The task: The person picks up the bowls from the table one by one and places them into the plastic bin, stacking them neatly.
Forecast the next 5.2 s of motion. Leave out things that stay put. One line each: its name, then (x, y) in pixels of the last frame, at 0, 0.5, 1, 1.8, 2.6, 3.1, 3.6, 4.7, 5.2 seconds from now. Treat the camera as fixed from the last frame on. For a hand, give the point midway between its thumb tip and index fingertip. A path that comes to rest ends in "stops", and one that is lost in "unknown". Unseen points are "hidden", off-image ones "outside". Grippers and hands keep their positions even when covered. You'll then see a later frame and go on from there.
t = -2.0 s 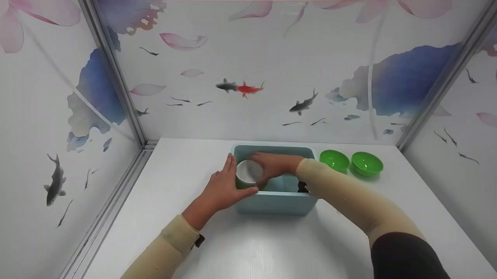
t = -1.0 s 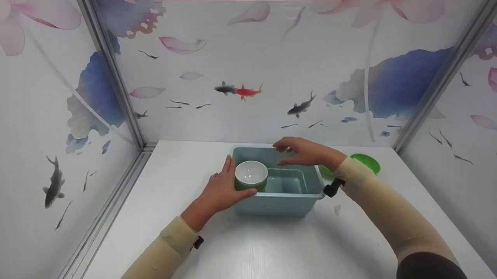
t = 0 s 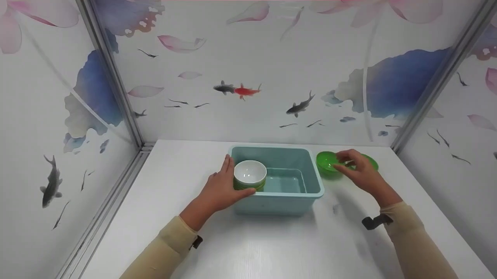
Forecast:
green plastic bowl: (365, 164) (365, 164) (365, 164) (365, 164) (362, 165) (362, 164) (363, 165) (363, 160) (356, 154)
right hand: (337, 162) (350, 162) (369, 163) (371, 167) (368, 166) (369, 166) (367, 165) (368, 160) (360, 154)

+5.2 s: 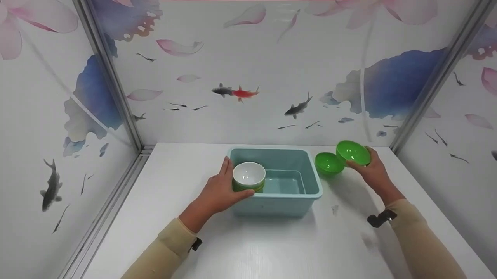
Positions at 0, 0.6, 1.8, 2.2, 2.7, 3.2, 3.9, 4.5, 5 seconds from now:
green plastic bowl: (353, 154) (342, 149) (309, 149) (297, 151) (280, 154) (270, 154) (257, 155) (253, 155) (251, 156)
right hand: (358, 154) (347, 150) (315, 151) (302, 153) (286, 155) (276, 155) (264, 156) (259, 156) (257, 157)

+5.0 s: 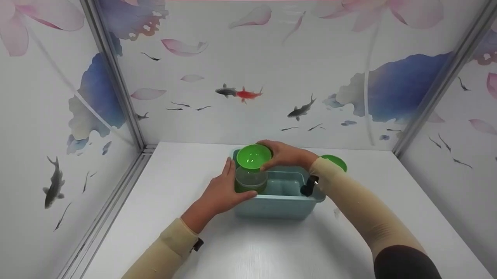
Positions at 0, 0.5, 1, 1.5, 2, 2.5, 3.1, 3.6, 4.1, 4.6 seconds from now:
green plastic bowl: (254, 157) (252, 162) (251, 166) (250, 170) stops
right hand: (260, 158) (258, 163) (256, 167) (255, 171) (257, 175) (257, 175) (263, 167) (275, 156) (309, 153) (335, 163)

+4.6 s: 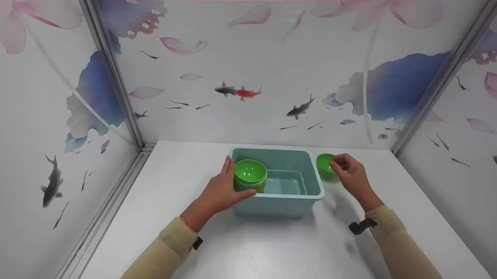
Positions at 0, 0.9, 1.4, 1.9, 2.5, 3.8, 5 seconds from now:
green plastic bowl: (328, 165) (328, 165) (328, 165) (331, 166) (331, 166) (331, 166) (338, 157)

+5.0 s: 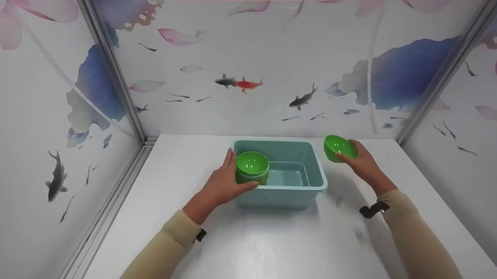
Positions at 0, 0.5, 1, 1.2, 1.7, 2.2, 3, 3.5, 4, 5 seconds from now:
green plastic bowl: (339, 149) (336, 145) (320, 142) (310, 143) (292, 143) (278, 144) (264, 144) (260, 145) (255, 148) (252, 157)
right hand: (345, 147) (340, 144) (324, 142) (314, 143) (297, 145) (283, 146) (269, 145) (265, 145) (260, 149) (255, 156)

